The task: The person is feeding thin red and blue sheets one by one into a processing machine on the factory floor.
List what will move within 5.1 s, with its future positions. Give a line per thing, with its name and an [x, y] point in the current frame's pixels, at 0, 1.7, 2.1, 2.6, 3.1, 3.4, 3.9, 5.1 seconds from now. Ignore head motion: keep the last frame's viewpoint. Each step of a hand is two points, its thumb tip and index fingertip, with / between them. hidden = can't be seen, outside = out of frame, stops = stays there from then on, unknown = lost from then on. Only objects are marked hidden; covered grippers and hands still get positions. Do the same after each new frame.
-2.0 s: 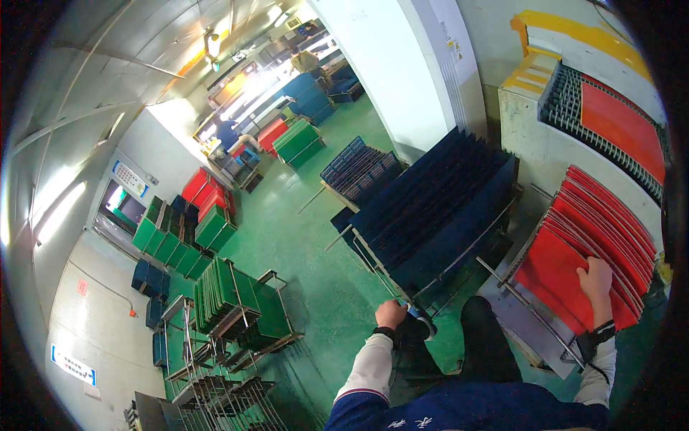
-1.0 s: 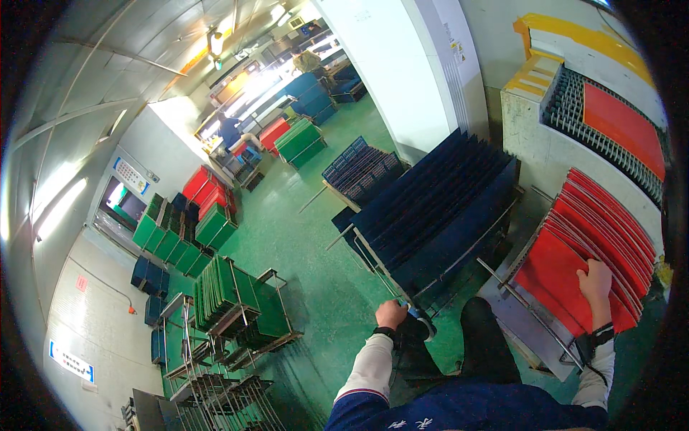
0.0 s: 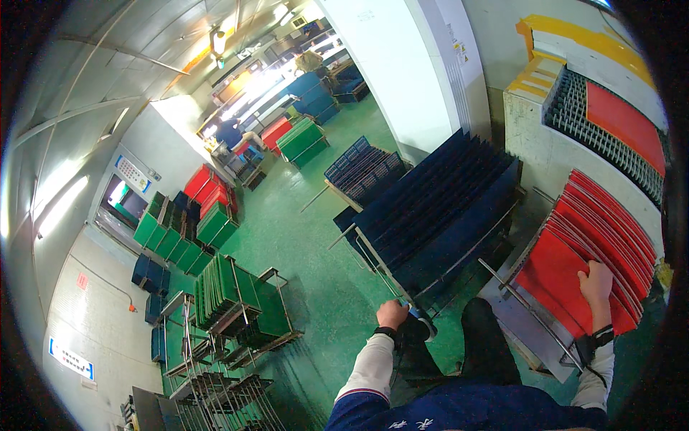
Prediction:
thin red sheet: [558, 286] [557, 288] [575, 283] [614, 228] [633, 185] [636, 184] [634, 176] [633, 169]
right hand: [582, 275]/[591, 270] [580, 277]/[589, 274] [609, 258]/[616, 251] [654, 223]/[654, 228] [651, 226]/[650, 219] [644, 228]/[640, 228] [642, 215]/[638, 216] [642, 209]/[637, 209]

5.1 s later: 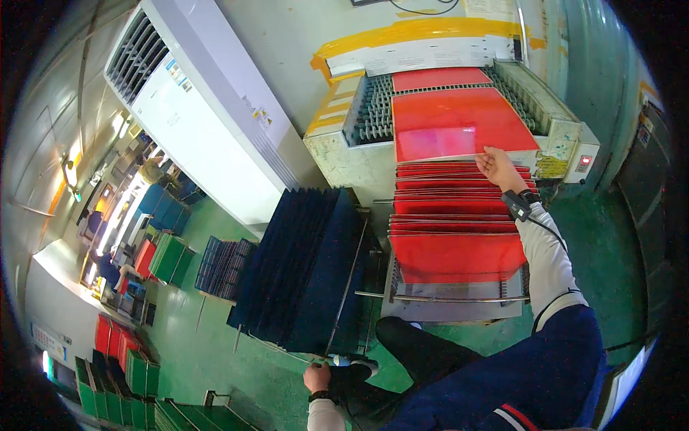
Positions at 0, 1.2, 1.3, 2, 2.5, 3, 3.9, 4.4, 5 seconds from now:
thin red sheet: [459, 124] [435, 114] stops
right hand: [488, 146]/[483, 150] [448, 246]/[445, 237] [448, 249]/[445, 239] [463, 239]/[468, 231] stops

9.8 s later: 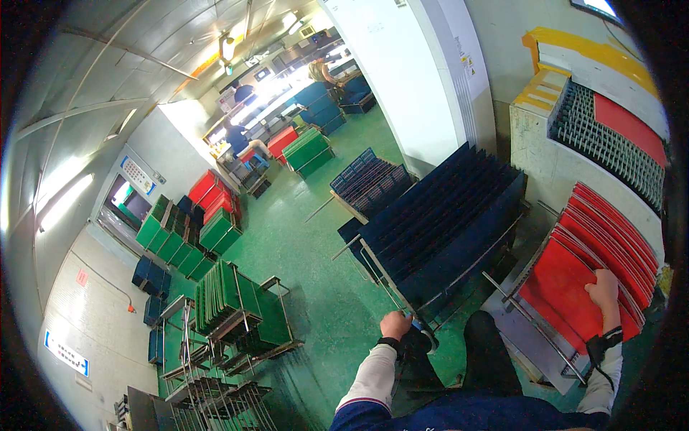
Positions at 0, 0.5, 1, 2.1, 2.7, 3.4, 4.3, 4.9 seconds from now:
thin red sheet: [565, 293] [573, 297] [611, 276] [634, 179] [635, 172] [634, 167] [623, 156] [623, 156]
right hand: [590, 288]/[596, 280] [588, 289]/[595, 283] [630, 264]/[638, 256] [643, 216]/[639, 221] [643, 207]/[639, 213] [643, 204]/[638, 205] [589, 277]/[593, 270] [595, 284]/[599, 274]

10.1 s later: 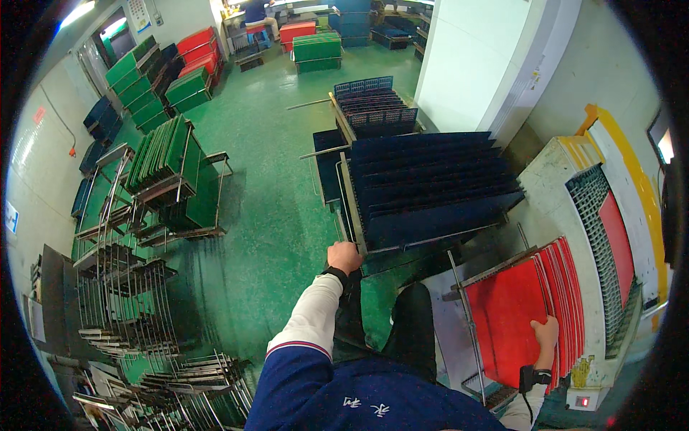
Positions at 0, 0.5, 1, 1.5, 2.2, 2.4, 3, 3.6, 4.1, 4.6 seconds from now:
thin red sheet: [510, 320] [510, 320] [511, 320] [511, 319] [511, 320] [511, 319] [520, 316] [590, 293] [600, 281] [602, 268]
right hand: [534, 324]/[542, 319] [534, 323]/[542, 318] [536, 324]/[545, 318] [535, 323]/[543, 318] [537, 323]/[543, 318] [535, 323]/[541, 317] [556, 320]/[562, 312] [616, 347]/[616, 335] [595, 318]/[593, 319] [595, 295]/[590, 294]

